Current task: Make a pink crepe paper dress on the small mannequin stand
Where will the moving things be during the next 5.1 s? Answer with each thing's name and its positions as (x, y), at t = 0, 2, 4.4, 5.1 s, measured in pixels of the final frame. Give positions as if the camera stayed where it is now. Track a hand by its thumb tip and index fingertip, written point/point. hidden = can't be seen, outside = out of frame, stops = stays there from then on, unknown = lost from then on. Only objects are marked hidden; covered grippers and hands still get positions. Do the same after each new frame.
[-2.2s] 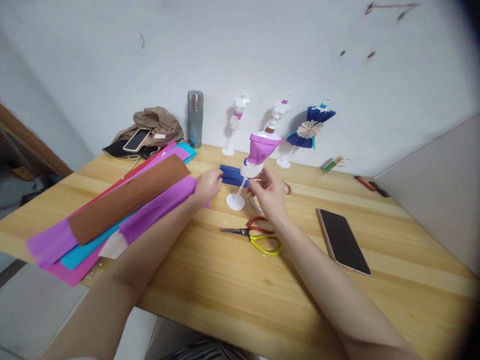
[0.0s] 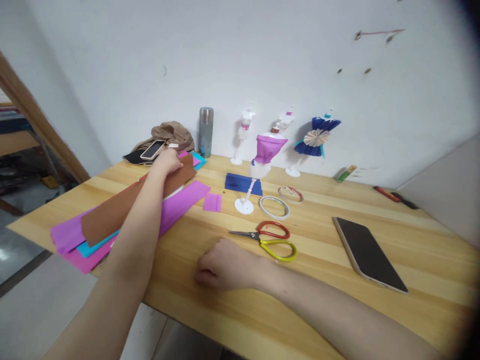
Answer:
brown crepe paper strip: (127, 203) (129, 204) (125, 201) (154, 194)
long purple-pink crepe paper strip: (71, 231) (71, 231) (69, 231) (114, 202)
left hand: (179, 165)/(178, 165) (181, 171)/(173, 162) (184, 168)/(180, 159) (225, 189)/(227, 190)

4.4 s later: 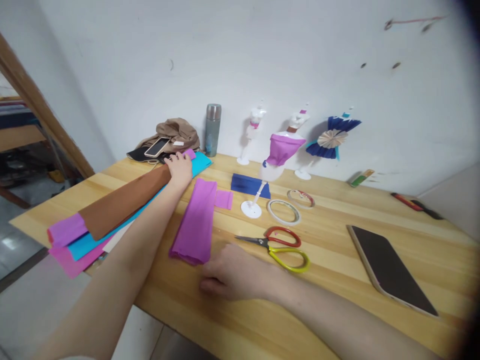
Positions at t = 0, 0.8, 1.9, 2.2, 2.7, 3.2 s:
small dark blue crepe paper square: (251, 186) (243, 185) (242, 135) (291, 161) (287, 171) (290, 168)
brown crepe paper strip: (127, 201) (158, 197) stops
long purple-pink crepe paper strip: (69, 230) (116, 201) stops
left hand: (189, 166)/(186, 156) (232, 190)/(233, 190) (249, 165)/(251, 155) (288, 193)/(289, 177) (273, 170)/(266, 171) (268, 153)/(263, 159)
right hand: (205, 283)/(214, 289) (204, 283)/(213, 288) (259, 193)/(297, 138) (294, 169)/(302, 169) (301, 165)/(310, 162) (306, 162)/(317, 166)

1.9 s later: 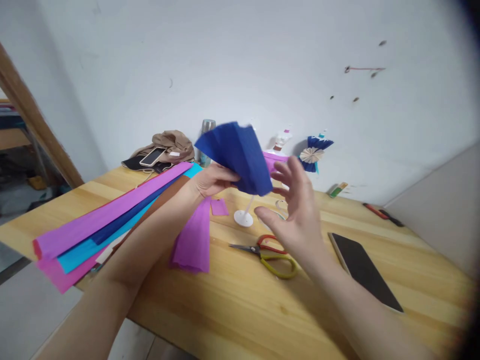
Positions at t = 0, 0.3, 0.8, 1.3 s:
small dark blue crepe paper square: (239, 157) (277, 178) (275, 186) (277, 183)
left hand: (242, 178)/(244, 169) (276, 204)/(277, 190) (264, 183)/(257, 184) (258, 168)/(255, 173)
right hand: (252, 204)/(282, 158) (280, 183)/(287, 183) (286, 180)/(294, 178) (290, 177)/(299, 180)

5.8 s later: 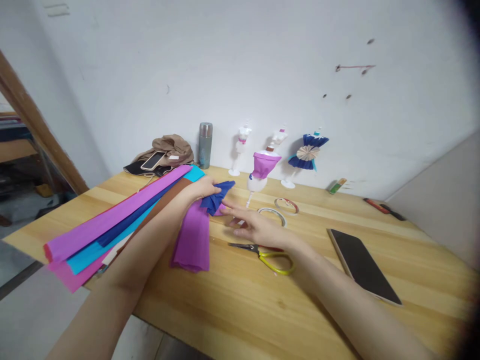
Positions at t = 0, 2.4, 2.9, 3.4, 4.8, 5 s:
small dark blue crepe paper square: (217, 197) (227, 201) stops
cream crepe paper strip: (115, 252) (115, 252) (115, 252) (170, 186) (174, 160) (203, 202)
brown crepe paper strip: (161, 205) (173, 190) (181, 190) (189, 190) stops
turquoise crepe paper strip: (116, 238) (116, 238) (129, 242) (142, 246) stops
long dark blue crepe paper strip: (131, 218) (175, 197) (184, 194) (193, 190) stops
left hand: (220, 193)/(220, 195) (182, 182)/(167, 183) unknown
right hand: (230, 232)/(215, 212) (205, 260)/(196, 243) (205, 260)/(197, 242) (204, 261)/(196, 243) (203, 251)/(198, 222) (215, 234)/(202, 208)

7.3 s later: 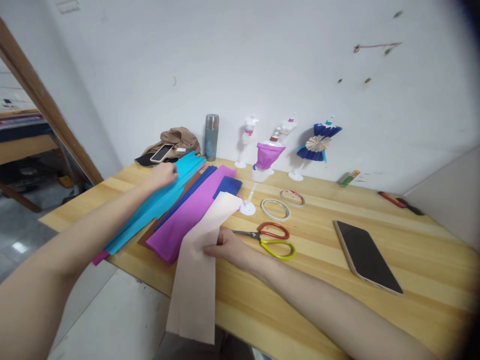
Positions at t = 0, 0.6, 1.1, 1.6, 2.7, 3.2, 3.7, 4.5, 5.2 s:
cream crepe paper strip: (199, 255) (199, 257) (198, 256) (199, 256) (197, 256) (198, 255) (199, 247) (205, 217) (234, 207)
brown crepe paper strip: (149, 236) (149, 236) (149, 236) (149, 236) (149, 209) (165, 198) (158, 198) stops
short purple-pink crepe paper sheet: (204, 223) (204, 223) (204, 223) (204, 223) (190, 181) (173, 179) stops
long purple-pink crepe paper strip: (187, 212) (187, 217) (173, 191) (167, 194) (130, 213) stops
long dark blue crepe paper strip: (187, 192) (209, 174) (199, 154) (187, 161) hidden hidden (134, 192) stops
right hand: (200, 255)/(198, 248) (200, 255)/(198, 249) (201, 255)/(195, 247) (201, 254)/(197, 249) (201, 255)/(195, 247) (202, 255)/(196, 244) (204, 251)/(200, 229) (209, 227)/(225, 243) (257, 181)/(261, 187)

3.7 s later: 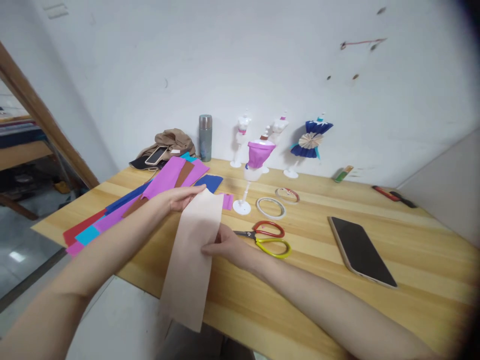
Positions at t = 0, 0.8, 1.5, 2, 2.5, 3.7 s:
cream crepe paper strip: (193, 250) (200, 219) (226, 208) (252, 209) (249, 212) (238, 229)
left hand: (212, 187)/(206, 201) (213, 178)/(209, 178) (250, 186)/(247, 181) (263, 174)/(260, 172) (249, 169)/(248, 167) (246, 186)/(244, 188)
right hand: (198, 254)/(194, 232) (203, 229)/(219, 245) (248, 181)/(253, 187) (262, 174)/(268, 177) (269, 173)/(273, 171) (253, 185)/(260, 194)

